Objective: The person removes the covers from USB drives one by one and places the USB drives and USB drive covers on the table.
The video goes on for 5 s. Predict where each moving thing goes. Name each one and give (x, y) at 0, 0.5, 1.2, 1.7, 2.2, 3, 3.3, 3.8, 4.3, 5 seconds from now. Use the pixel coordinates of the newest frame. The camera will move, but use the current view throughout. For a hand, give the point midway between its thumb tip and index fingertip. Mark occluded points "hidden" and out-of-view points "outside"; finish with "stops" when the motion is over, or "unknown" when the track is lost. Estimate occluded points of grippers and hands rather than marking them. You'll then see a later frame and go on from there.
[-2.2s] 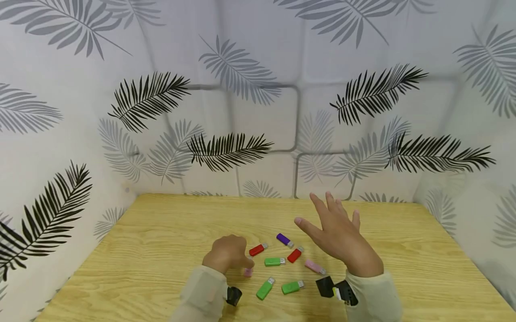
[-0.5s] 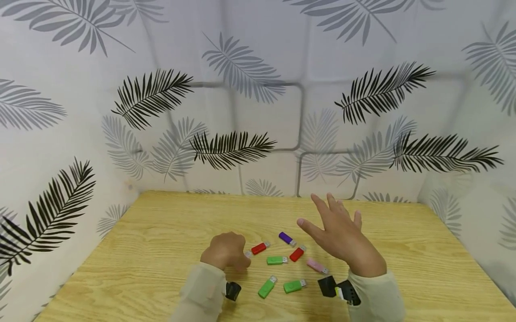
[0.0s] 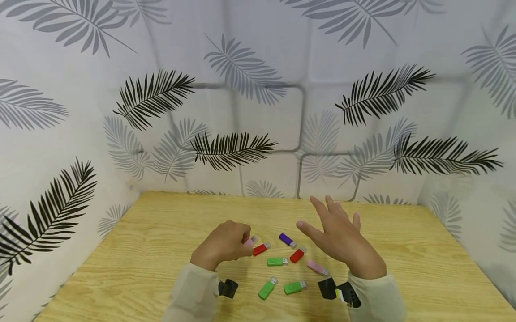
pink USB drive: (249, 242) (257, 236) (265, 234) (270, 237) (274, 237) (276, 241) (278, 240) (279, 241) (256, 225) (254, 222)
clear USB drive cover: (255, 239) (266, 232) (277, 232) (283, 235) (286, 236) hidden hidden hidden hidden hidden
left hand: (249, 241) (261, 233) (271, 232) (275, 235) (278, 236) (278, 238) (278, 237) (277, 236) (259, 224) (258, 223)

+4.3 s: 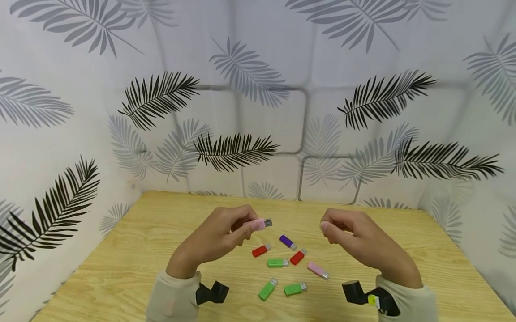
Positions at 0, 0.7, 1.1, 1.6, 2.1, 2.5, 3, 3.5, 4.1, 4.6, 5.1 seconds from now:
pink USB drive: (259, 224) (256, 222) (250, 219) (242, 221) (235, 229) (230, 235) (224, 239) (221, 246) (217, 252) (215, 256) (213, 257)
clear USB drive cover: hidden hidden hidden (355, 218) (363, 223) (367, 228) (369, 234) (370, 241) (370, 249) (370, 255) (370, 256)
left hand: (261, 224) (260, 223) (254, 218) (247, 217) (238, 223) (234, 228) (228, 234) (225, 239) (220, 244) (218, 247) (214, 247)
right hand: (321, 225) (320, 214) (330, 210) (347, 213) (356, 218) (358, 221) (361, 227) (363, 234) (365, 242) (365, 247) (364, 249)

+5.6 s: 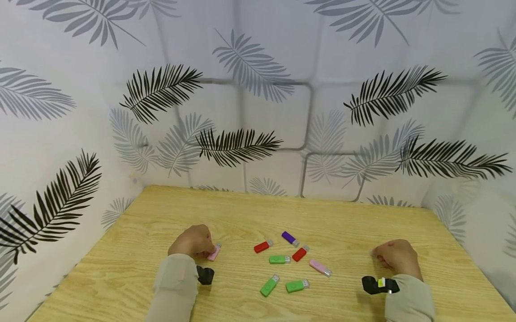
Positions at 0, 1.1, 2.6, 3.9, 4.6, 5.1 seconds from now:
red USB drive: (261, 246) (261, 246) (261, 246) (263, 247) (263, 238) (267, 235)
clear USB drive cover: (270, 242) (270, 242) (270, 242) (270, 245) (271, 234) (278, 232)
left hand: (217, 245) (216, 235) (257, 234) (262, 243) (261, 234) (266, 232)
right hand: (367, 247) (369, 245) (331, 220) (307, 221) (304, 219) (300, 218)

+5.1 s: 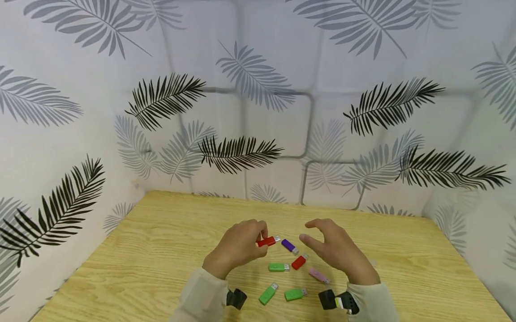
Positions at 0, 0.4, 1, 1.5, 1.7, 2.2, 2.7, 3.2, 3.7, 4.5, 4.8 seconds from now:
red USB drive: (267, 241) (271, 240) (275, 243) (276, 238) (280, 239) (285, 233) stops
clear USB drive cover: (277, 239) (281, 237) (286, 239) (288, 235) (291, 236) hidden hidden hidden hidden hidden hidden
left hand: (266, 238) (270, 236) (274, 238) (276, 234) (279, 235) (284, 230) stops
right hand: (300, 225) (293, 226) (287, 230) (285, 235) (289, 235) (294, 232) (293, 230) (290, 231) (293, 231) stops

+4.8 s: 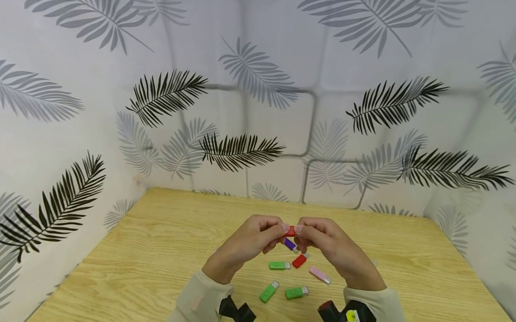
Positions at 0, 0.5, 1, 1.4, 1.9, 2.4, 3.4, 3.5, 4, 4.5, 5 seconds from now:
red USB drive: (289, 231) (289, 231) (288, 230) (265, 215) (260, 213) (259, 216) (256, 216) (256, 216) (252, 226) (252, 229) (244, 241)
clear USB drive cover: hidden hidden hidden hidden hidden hidden (334, 216) (336, 217) (349, 222) (354, 225) (357, 225)
left hand: (282, 229) (283, 229) (281, 228) (264, 216) (257, 212) (264, 212) (259, 210) (259, 212) (255, 218) (254, 223) (248, 232)
right hand: (297, 230) (296, 229) (296, 229) (315, 222) (331, 217) unknown

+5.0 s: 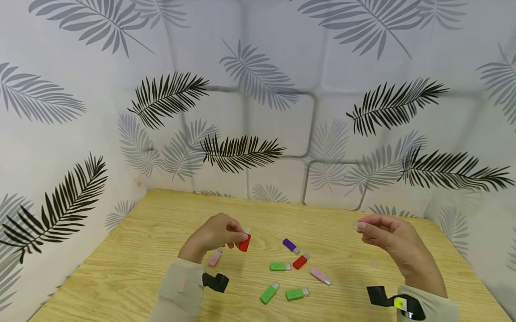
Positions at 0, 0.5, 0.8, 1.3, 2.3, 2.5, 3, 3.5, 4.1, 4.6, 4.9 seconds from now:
red USB drive: (244, 241) (237, 250) (233, 256) (231, 260) stops
clear USB drive cover: (357, 226) (356, 225) (357, 226) (358, 227) (368, 234) (372, 240) (377, 257) (379, 265) (384, 271) stops
left hand: (249, 233) (240, 240) (237, 246) stops
right hand: (350, 219) (349, 219) (349, 219) (351, 219) (360, 227) (364, 233) (370, 247) (374, 258) (379, 264) stops

